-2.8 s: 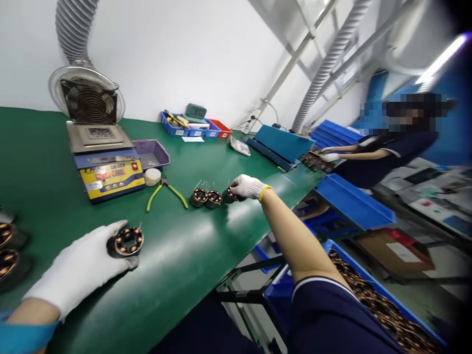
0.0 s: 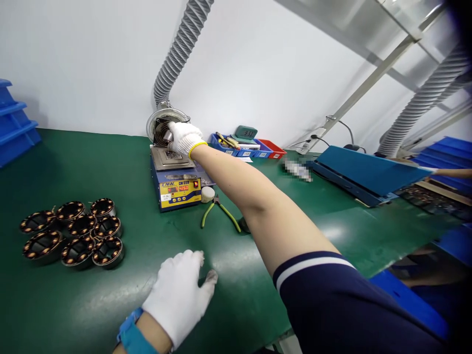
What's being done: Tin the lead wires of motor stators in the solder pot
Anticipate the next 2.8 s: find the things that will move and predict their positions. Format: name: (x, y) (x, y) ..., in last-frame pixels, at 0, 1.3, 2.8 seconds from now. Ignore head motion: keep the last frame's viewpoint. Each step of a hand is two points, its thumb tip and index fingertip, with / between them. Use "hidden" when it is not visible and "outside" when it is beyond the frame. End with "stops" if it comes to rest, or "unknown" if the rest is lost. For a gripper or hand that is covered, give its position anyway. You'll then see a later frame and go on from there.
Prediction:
copper-wound motor stator: (164, 135) (162, 233) (179, 140)
copper-wound motor stator: (108, 253) (108, 253) (129, 257)
copper-wound motor stator: (107, 229) (107, 229) (180, 238)
left hand: (208, 270)/(203, 269) (183, 243)/(173, 226) (182, 250)/(181, 240)
right hand: (172, 144)/(171, 132) (172, 221)/(167, 241) (177, 143)/(179, 135)

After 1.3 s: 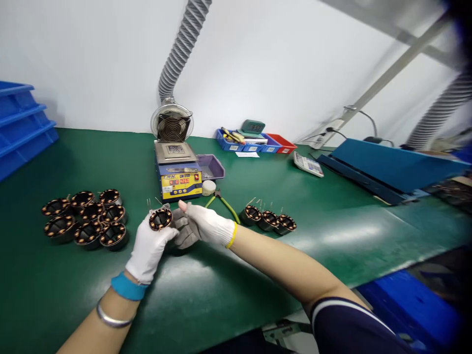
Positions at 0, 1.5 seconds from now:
copper-wound motor stator: (161, 220) (181, 136)
copper-wound motor stator: (114, 236) (133, 241)
copper-wound motor stator: (113, 215) (180, 228)
left hand: (178, 229)/(171, 215) (180, 237)/(179, 229)
right hand: (170, 209)/(166, 228) (178, 139)/(181, 131)

